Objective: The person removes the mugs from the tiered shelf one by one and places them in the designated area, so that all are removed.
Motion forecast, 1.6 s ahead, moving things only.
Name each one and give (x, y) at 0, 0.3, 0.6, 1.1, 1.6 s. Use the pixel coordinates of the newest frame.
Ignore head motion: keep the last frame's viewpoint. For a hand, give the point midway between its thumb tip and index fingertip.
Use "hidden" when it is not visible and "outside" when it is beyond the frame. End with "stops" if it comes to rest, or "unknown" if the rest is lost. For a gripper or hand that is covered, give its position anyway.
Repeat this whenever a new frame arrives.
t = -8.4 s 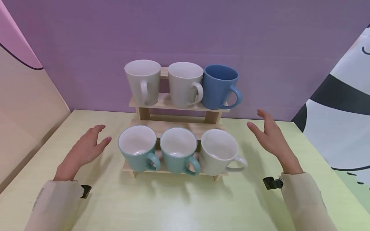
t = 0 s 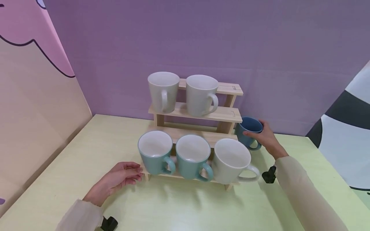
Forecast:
right hand: (256, 125) (260, 127) (263, 125) (263, 116) (259, 103)

